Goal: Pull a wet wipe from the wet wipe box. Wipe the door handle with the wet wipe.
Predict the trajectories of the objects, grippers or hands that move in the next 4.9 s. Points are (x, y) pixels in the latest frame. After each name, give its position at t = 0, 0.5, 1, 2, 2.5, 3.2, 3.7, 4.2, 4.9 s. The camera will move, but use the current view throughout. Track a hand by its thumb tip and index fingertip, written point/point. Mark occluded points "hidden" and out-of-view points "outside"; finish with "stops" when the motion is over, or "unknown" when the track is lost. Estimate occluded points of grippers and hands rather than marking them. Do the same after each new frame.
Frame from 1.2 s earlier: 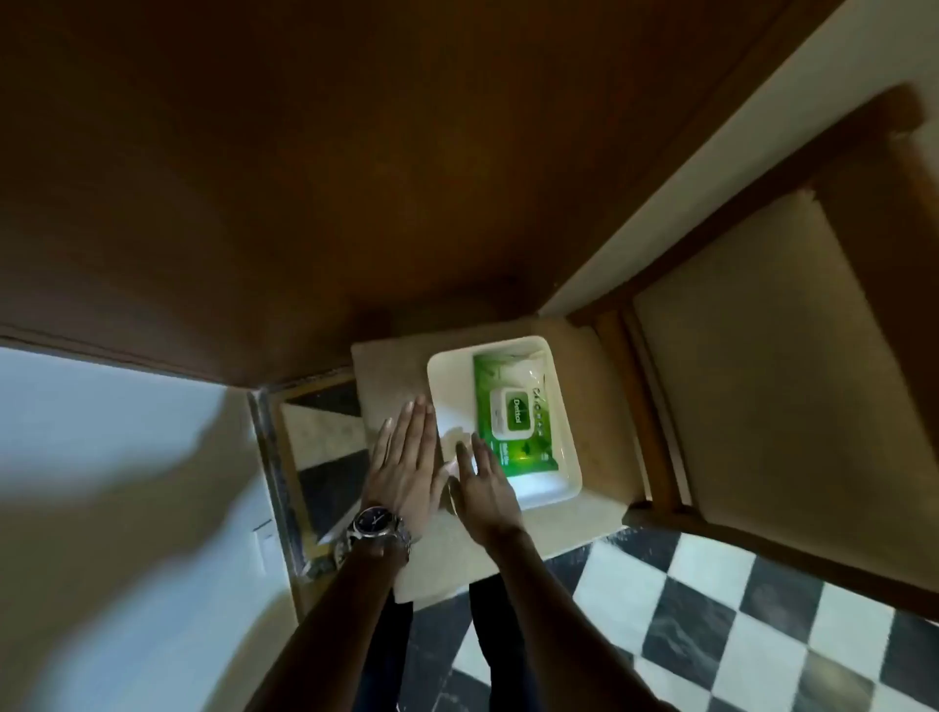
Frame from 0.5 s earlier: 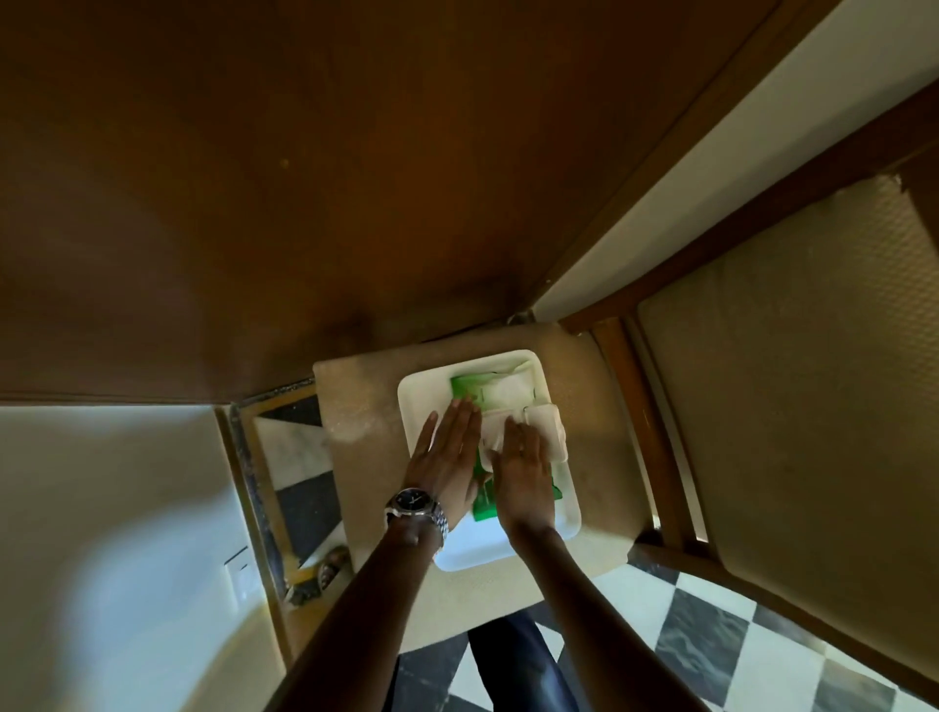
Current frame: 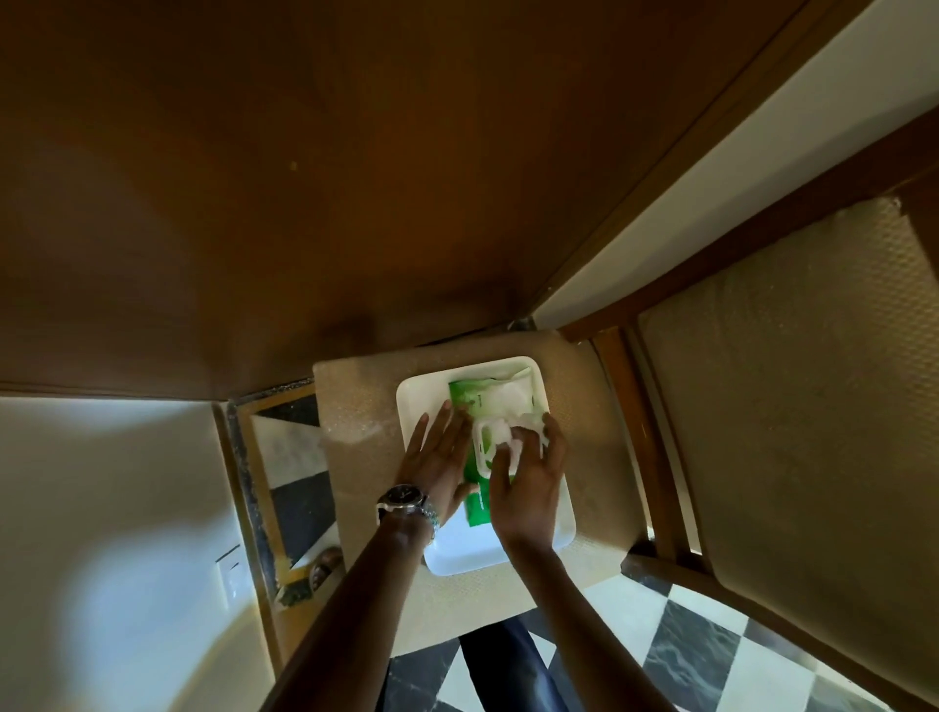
white wet wipe: (497, 436) (456, 467) outside hidden hidden hidden hidden hidden hidden
left hand: (474, 478)/(466, 411) (402, 478)/(368, 426) unknown
right hand: (506, 448)/(514, 431) (461, 467)/(476, 440) outside unknown

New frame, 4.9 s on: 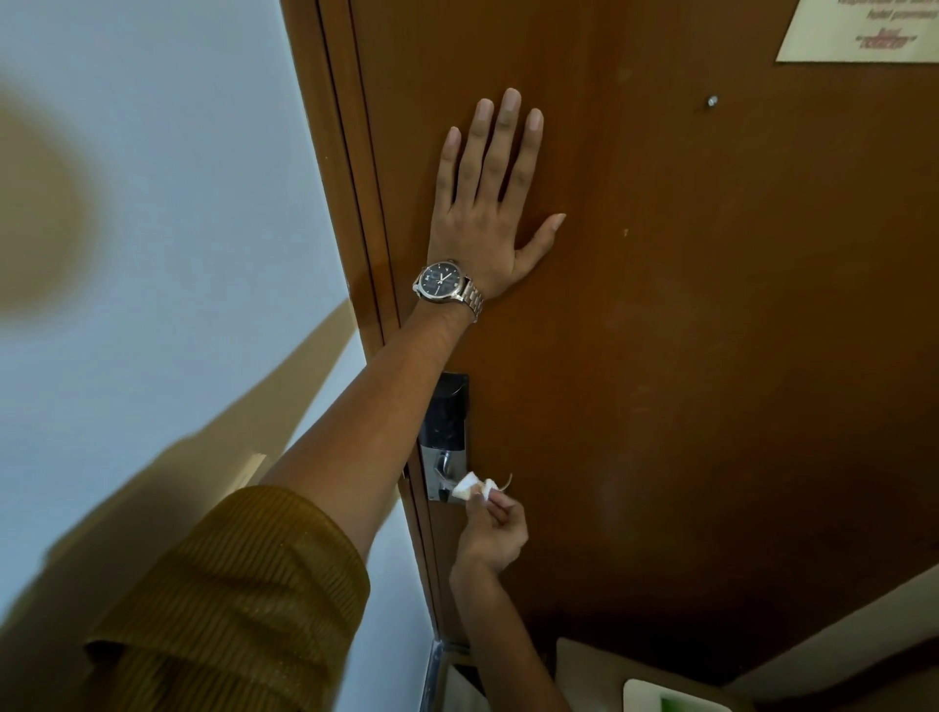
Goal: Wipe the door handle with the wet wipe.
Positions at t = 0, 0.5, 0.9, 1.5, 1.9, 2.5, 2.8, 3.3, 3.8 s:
white wet wipe: (474, 487) (484, 487) (492, 487) (503, 487) (442, 465) (499, 482) (500, 494) (488, 489) (509, 591)

